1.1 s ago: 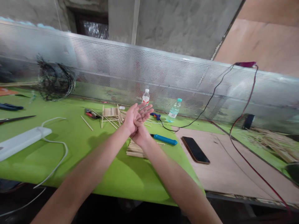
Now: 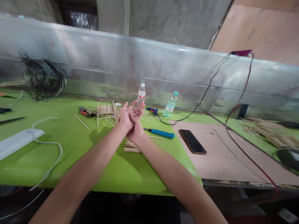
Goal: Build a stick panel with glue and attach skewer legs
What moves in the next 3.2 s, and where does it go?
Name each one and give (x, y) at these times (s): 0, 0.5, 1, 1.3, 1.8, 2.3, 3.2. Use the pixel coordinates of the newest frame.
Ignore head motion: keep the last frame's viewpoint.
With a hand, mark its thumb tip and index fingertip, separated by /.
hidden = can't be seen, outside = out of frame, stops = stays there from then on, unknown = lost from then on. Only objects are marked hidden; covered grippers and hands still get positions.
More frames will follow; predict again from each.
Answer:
left hand: (129, 102)/(137, 100) (134, 99)/(145, 99) (132, 101)/(140, 99) (132, 99)/(142, 98) (137, 104)/(142, 103) (135, 104)/(135, 102) unknown
right hand: (130, 114)/(126, 112) (128, 115)/(129, 111) (129, 115)/(126, 110) (129, 117)/(128, 111) (129, 116)/(127, 113) (136, 113)/(135, 113) (124, 118)/(125, 119)

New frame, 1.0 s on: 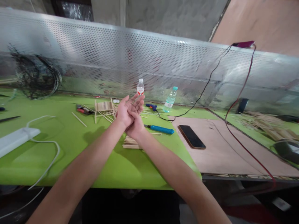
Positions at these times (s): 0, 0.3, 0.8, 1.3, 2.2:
left hand: (130, 96)/(138, 95) (130, 95)/(140, 94) (135, 100)/(140, 99) (133, 100)/(133, 98) unknown
right hand: (127, 111)/(124, 106) (127, 114)/(126, 108) (127, 113)/(125, 110) (134, 109)/(134, 110) (122, 115)/(123, 115)

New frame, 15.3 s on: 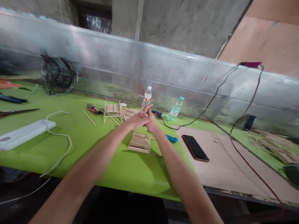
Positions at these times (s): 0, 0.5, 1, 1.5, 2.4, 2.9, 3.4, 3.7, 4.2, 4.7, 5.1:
wooden stick panel with two skewer legs: (140, 142) (140, 142) (140, 143) (140, 141) (142, 134) (144, 130) (147, 126) (155, 116) (155, 112) (157, 114) (152, 116)
left hand: (153, 116)/(152, 106) (142, 132)/(140, 131) (139, 134)/(142, 133) (139, 133)/(142, 133) (144, 126)/(145, 128) (148, 121)/(149, 123) (148, 116)/(152, 111) (147, 108)/(145, 104) (152, 112)/(151, 114) (153, 109)/(154, 114) (159, 115)/(159, 115)
right hand: (141, 112)/(142, 106) (147, 129)/(144, 130) (144, 136)/(142, 136) (146, 134)/(144, 135) (148, 127)/(148, 129) (151, 124)/(150, 125) (154, 122)/(154, 123) (163, 117)/(161, 116) (162, 115)/(162, 117) (160, 117)/(160, 119) (157, 118)/(157, 119)

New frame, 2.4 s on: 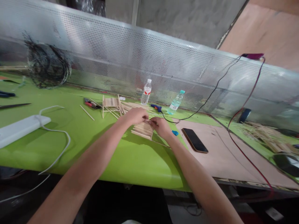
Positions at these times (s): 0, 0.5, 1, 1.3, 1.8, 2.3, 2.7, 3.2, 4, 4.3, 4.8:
wooden stick panel with two skewer legs: (143, 128) (145, 124) (149, 120) (157, 110) (157, 105) (159, 107) (154, 110) (141, 99) (148, 100) (159, 93) (161, 95)
left hand: (145, 120)/(146, 122) (149, 115)/(150, 117) (149, 110)/(153, 104) (148, 101)/(145, 97) (153, 106)/(152, 108) (155, 103)/(155, 108) (162, 109)/(161, 108) (152, 98)/(142, 94) (145, 93)/(148, 91) (147, 97)/(147, 94) (151, 109)/(150, 108)
right hand: (149, 121)/(149, 123) (153, 118)/(151, 119) (156, 115)/(155, 117) (164, 110)/(162, 110) (164, 109)/(163, 110) (161, 111)/(161, 113) (159, 111)/(158, 113) (154, 112)/(149, 113) (148, 124)/(150, 112) (156, 117)/(153, 110) (152, 119)/(157, 106)

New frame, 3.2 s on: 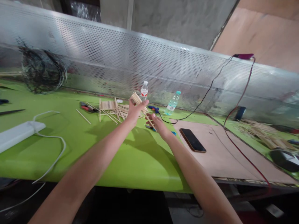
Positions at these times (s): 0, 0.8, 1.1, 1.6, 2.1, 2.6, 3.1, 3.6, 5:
wooden stick panel with two skewer legs: (137, 101) (144, 102) (154, 95) (157, 96) (136, 109) (153, 97) (157, 97) (157, 97) (185, 97)
left hand: (148, 100)/(138, 97) (140, 95)/(144, 93) (143, 99)/(143, 96) (148, 111)/(147, 110) (138, 105)/(139, 105) (150, 106)/(153, 97) (153, 112)/(158, 105) (151, 113)/(156, 110) (128, 107)/(129, 105)
right hand: (151, 113)/(146, 115) (146, 126)/(147, 113) (153, 119)/(149, 111) (149, 120)/(154, 108) (146, 130)/(146, 112) (153, 121)/(145, 115) (157, 120)/(152, 115) (155, 119)/(147, 114) (157, 113)/(166, 102)

